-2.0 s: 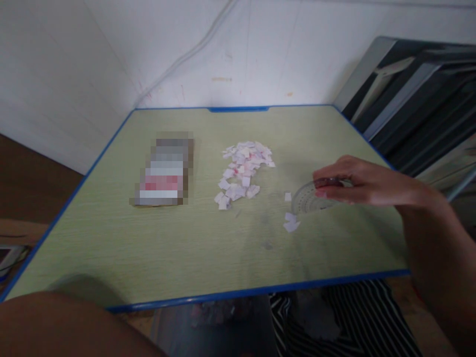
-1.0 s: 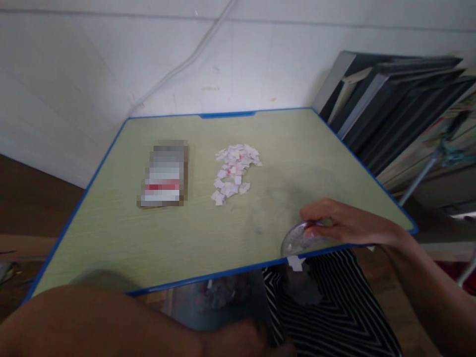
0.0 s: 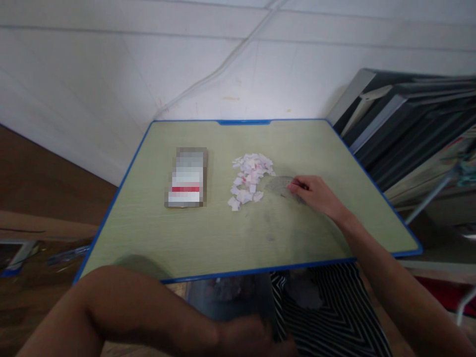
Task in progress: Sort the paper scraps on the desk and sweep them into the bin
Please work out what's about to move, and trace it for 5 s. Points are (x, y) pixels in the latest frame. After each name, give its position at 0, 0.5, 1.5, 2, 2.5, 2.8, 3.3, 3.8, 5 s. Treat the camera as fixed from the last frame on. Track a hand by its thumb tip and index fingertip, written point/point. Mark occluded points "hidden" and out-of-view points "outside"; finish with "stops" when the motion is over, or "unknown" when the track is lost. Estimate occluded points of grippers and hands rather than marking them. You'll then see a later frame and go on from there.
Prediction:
clear plastic protractor: (283, 186) (261, 224) (271, 212) (243, 231) (233, 257) (231, 258) (235, 258) (281, 202) (277, 216)
small clump of paper scraps: (258, 196) (248, 211) (255, 207) (256, 206) (256, 206) (256, 206) (256, 206) (256, 206) (253, 214)
left hand: (278, 356)/(300, 354) outside outside outside outside outside outside outside outside
right hand: (288, 186)/(297, 195) (266, 220)/(279, 231) (274, 212)/(288, 222) (252, 228)/(259, 235) (240, 250)/(251, 255) (237, 252)/(251, 258) (244, 250)/(255, 258) (287, 203)/(294, 215) (284, 214)/(294, 224)

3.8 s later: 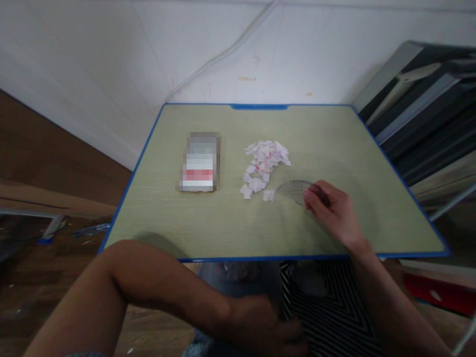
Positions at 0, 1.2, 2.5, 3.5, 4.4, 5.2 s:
clear plastic protractor: (296, 192) (290, 206) (286, 204) (290, 204) (283, 210) (287, 212)
small clump of paper scraps: (269, 195) (266, 202) (263, 210) stops
left hand: (292, 339)/(304, 343) (287, 340)/(302, 343) (288, 338)/(301, 345) (287, 335)/(301, 346) (283, 337)/(299, 346) (282, 336)/(299, 346)
right hand: (302, 193)/(309, 206) (298, 204)/(308, 216) (294, 204)/(303, 216) (299, 204)/(307, 216) (293, 209)/(304, 221) (295, 210)/(303, 222)

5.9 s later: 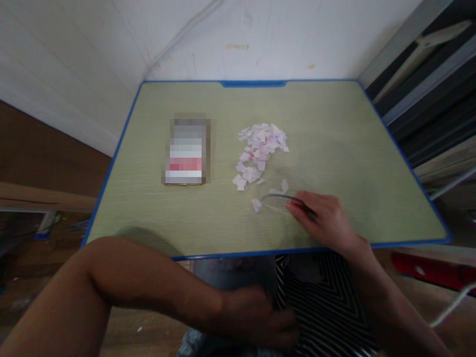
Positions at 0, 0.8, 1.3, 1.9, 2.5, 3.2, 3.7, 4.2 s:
clear plastic protractor: (281, 204) (279, 206) (278, 204) (292, 186) (298, 194) (324, 195) (328, 237) (345, 211)
small clump of paper scraps: (257, 205) (268, 197) (271, 196) (279, 195) (297, 210) (319, 224) (325, 249) hidden
right hand: (289, 200)/(296, 212) (287, 205)/(295, 217) (285, 204)/(292, 215) (303, 190)/(296, 192) (312, 192)/(298, 195) (326, 194)/(318, 186) (332, 233)/(324, 227) (353, 215)/(347, 209)

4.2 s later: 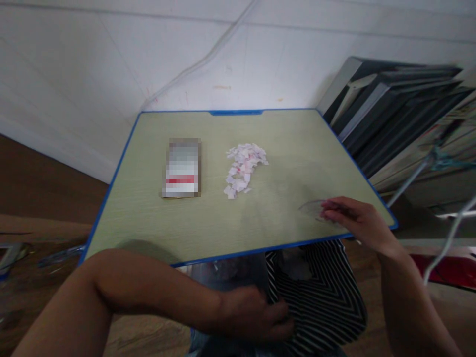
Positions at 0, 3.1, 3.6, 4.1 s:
clear plastic protractor: (318, 210) (287, 189) (287, 204) (289, 223)
square white paper scrap: hidden (278, 213) (283, 223) (293, 242)
left hand: (277, 323)/(291, 321) (269, 317)/(283, 306) (270, 326)/(281, 312) (272, 320)/(290, 323)
right hand: (323, 212)/(319, 208) (285, 184)/(283, 189) (282, 199)/(284, 204) (286, 220)/(287, 223)

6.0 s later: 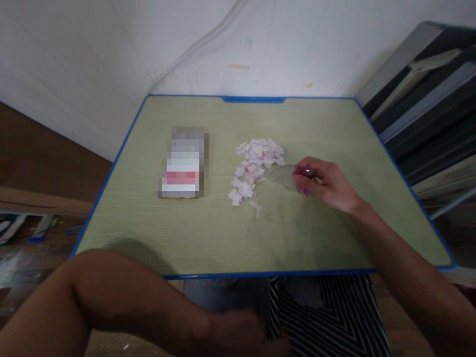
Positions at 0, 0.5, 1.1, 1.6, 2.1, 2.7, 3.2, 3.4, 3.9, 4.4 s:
clear plastic protractor: (287, 178) (278, 191) (281, 215) (303, 203) (296, 190) (278, 208) (269, 223) (267, 221) (270, 220) (278, 231)
tapered paper scrap: (257, 210) (257, 210) (257, 228) (279, 216) (279, 212) hidden hidden hidden hidden hidden
small white paper scrap: hidden (253, 203) (253, 203) (253, 203) (253, 203) (245, 228) (244, 233) (244, 234) (254, 235) (255, 238)
left hand: (265, 355)/(288, 354) outside/(285, 345) outside outside outside outside unknown
right hand: (291, 181)/(295, 183) (284, 194)/(288, 198) (285, 213)/(287, 215) (301, 198)/(301, 200) (299, 187)/(298, 190) (283, 204)/(285, 207) (277, 221)/(277, 223) (274, 219)/(273, 220) (274, 218)/(265, 217) (284, 227)/(279, 229)

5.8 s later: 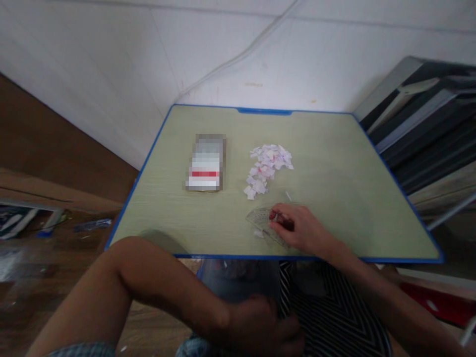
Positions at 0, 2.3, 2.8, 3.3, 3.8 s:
clear plastic protractor: (265, 224) (286, 193) (289, 192) stops
rectangular paper scrap: hidden (268, 200) (277, 210) (285, 219) (285, 219)
pale lilac paper scrap: hidden (263, 197) (263, 197) (270, 206) (272, 202)
right hand: (271, 224)/(270, 224) (290, 195)/(279, 186) (292, 195)/(280, 186) (292, 197)/(281, 191) (295, 194)/(283, 187)

